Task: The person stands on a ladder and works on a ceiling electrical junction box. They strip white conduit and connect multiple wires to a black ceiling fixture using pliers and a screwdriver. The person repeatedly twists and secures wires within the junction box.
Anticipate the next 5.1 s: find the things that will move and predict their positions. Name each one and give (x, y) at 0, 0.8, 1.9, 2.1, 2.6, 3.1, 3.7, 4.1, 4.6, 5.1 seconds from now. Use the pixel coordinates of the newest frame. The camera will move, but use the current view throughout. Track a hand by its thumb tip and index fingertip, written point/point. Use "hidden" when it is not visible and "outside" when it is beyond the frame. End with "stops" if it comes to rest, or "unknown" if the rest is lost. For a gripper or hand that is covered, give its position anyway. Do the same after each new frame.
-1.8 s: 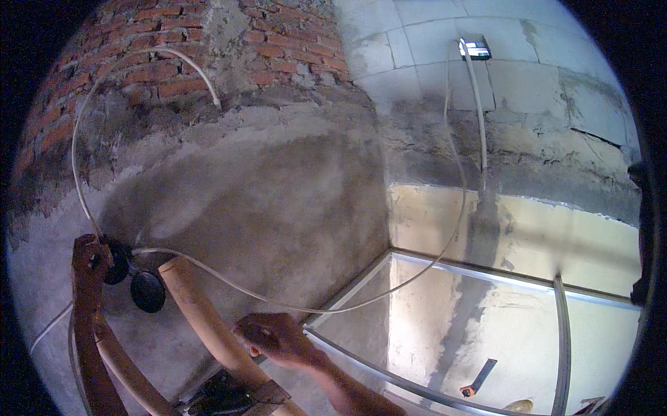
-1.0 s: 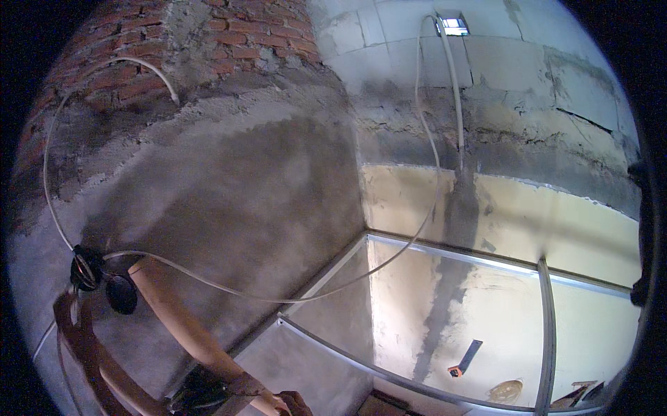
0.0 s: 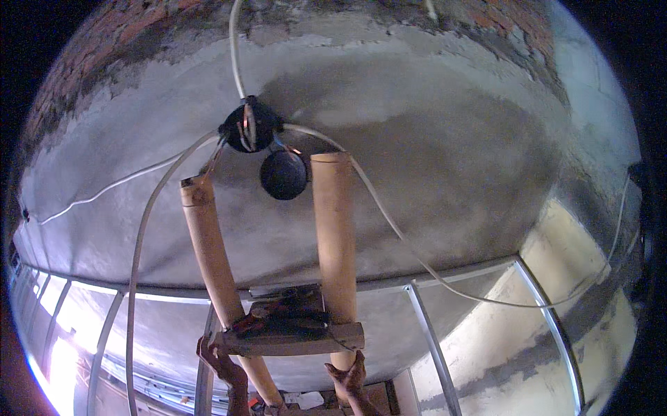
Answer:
left hand: (215, 346)/(206, 336) (233, 320)/(219, 309) (362, 145)/(354, 124) (353, 129)/(346, 110) (350, 139)/(341, 122) (411, 381)/(422, 366) (351, 387)/(348, 371) (346, 373)/(345, 363) (348, 398)/(338, 383) (331, 394)/(320, 379)
right hand: (325, 364)/(353, 349) (322, 368)/(349, 354) (308, 380)/(331, 363) (309, 383)/(330, 365) (312, 387)/(334, 367) (331, 375)/(328, 360) unknown

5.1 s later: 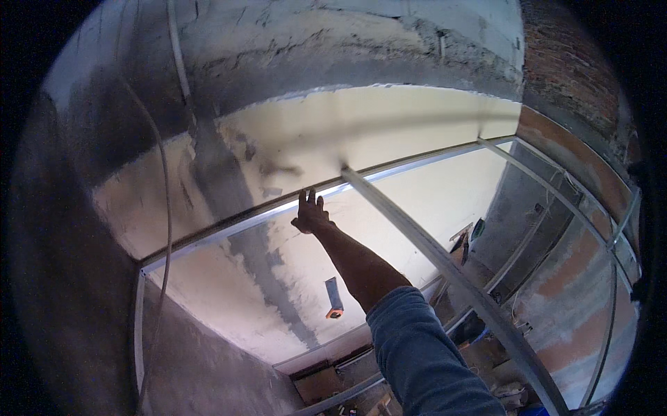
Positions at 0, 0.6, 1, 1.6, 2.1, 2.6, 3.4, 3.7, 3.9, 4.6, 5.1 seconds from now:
left hand: outside outside outside outside outside outside outside outside outside outside (330, 413)/(336, 406)
right hand: (294, 224)/(303, 190) (302, 219)/(298, 191) (317, 242)/(330, 192) outside outside (413, 392)/(414, 390) (335, 216)/(308, 210) (328, 211)/(300, 202) (323, 212)/(296, 202) (412, 380)/(405, 381) outside

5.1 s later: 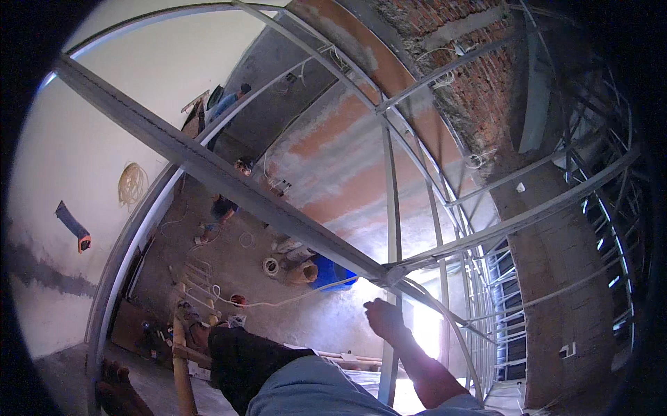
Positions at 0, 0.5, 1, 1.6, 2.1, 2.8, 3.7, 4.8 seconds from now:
left hand: (99, 374)/(102, 359) (108, 383)/(101, 370) (101, 387)/(105, 385) (103, 384)/(104, 381) (110, 396)/(109, 388) (105, 374)/(105, 372) (102, 357)/(113, 367) unknown
right hand: (364, 314)/(367, 310) (392, 308)/(394, 299) (397, 307)/(399, 299) (400, 305)/(396, 306) (412, 301)/(408, 307) (411, 298)/(404, 307) (162, 287)/(154, 266) (95, 304)/(100, 289)

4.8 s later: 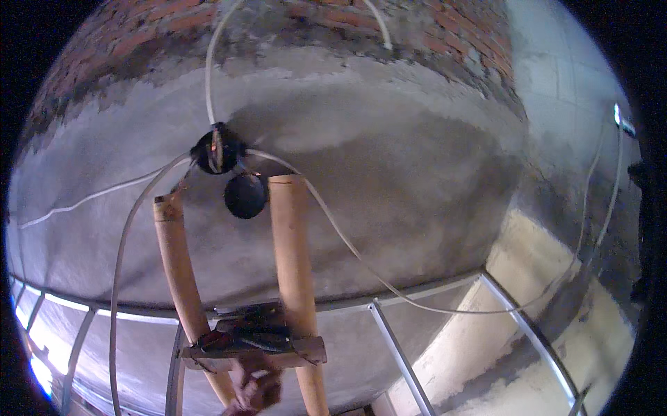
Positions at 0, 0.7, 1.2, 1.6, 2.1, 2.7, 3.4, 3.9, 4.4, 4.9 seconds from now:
arched white cable with stripped wire ends: (236, 5) (236, 5) (236, 5) (236, 5) (236, 5) outside outside outside outside outside
left hand: (276, 380)/(273, 368) (264, 358)/(262, 346) (257, 355)/(253, 345) (258, 361)/(250, 353) (204, 263)/(199, 255) (217, 95)/(216, 102) (219, 133)/(218, 120) (227, 143)/(226, 126) (224, 141)/(222, 128) (220, 131)/(218, 124)
right hand: outside outside outside/(451, 412) outside/(445, 397) (336, 248)/(336, 230) (203, 156)/(209, 146) (216, 110)/(222, 113) (219, 107)/(221, 108) (216, 125)/(219, 118) (221, 133)/(219, 123)

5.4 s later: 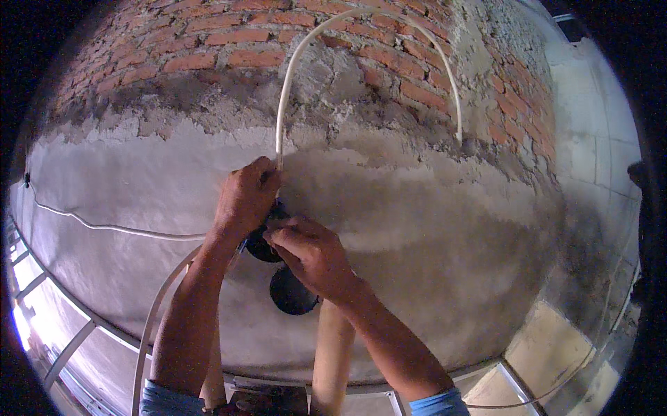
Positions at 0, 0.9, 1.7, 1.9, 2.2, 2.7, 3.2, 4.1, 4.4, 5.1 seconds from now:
arched white cable with stripped wire ends: (336, 18) (339, 38) (307, 163) (305, 163) (357, 44) (354, 36) (349, 42) (323, 118) (316, 141) (350, 49)
left hand: (280, 176)/(268, 177) (281, 196)/(272, 194) (297, 159)/(286, 152) (299, 145)/(289, 148) (305, 146)/(290, 165) (297, 141)/(284, 161) (302, 131)/(285, 159) unknown
right hand: (276, 245)/(263, 232) (285, 98)/(299, 108) (314, 98)/(323, 92) (328, 165)/(338, 163) (365, 232)/(365, 240) (319, 103)/(300, 82) (319, 99)/(299, 81) unknown

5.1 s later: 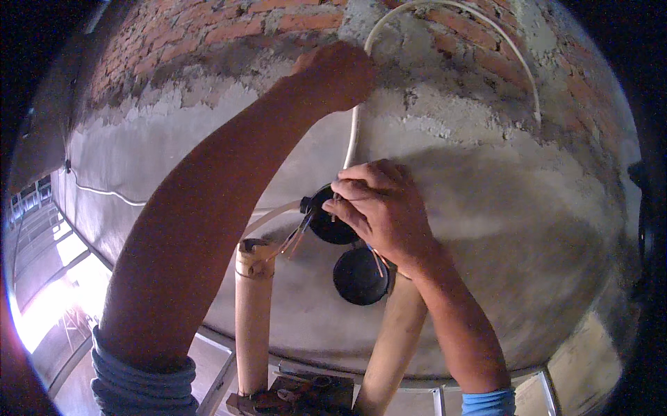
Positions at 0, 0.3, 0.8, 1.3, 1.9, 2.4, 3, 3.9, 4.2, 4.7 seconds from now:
arched white cable with stripped wire ends: (404, 6) (413, 0) (411, 0) (404, 29) (400, 4) outside outside outside (370, 5) (364, 7)
left hand: (358, 81)/(350, 76) (351, 82)/(345, 74) (353, 86)/(350, 78) (405, 94)/(397, 76) (386, 78)/(374, 66) (331, 86)/(329, 72) (314, 89)/(319, 72) (341, 86)/(342, 68) (345, 84)/(344, 67) (353, 84)/(349, 68)
right hand: (332, 207)/(340, 190) (325, 184)/(345, 190) (328, 188)/(344, 185) (369, 194)/(374, 183) (384, 180)/(383, 162) (322, 214)/(321, 169) (363, 231)/(371, 196) (315, 171)/(321, 160) (355, 176)/(364, 174) (348, 178)/(360, 157)

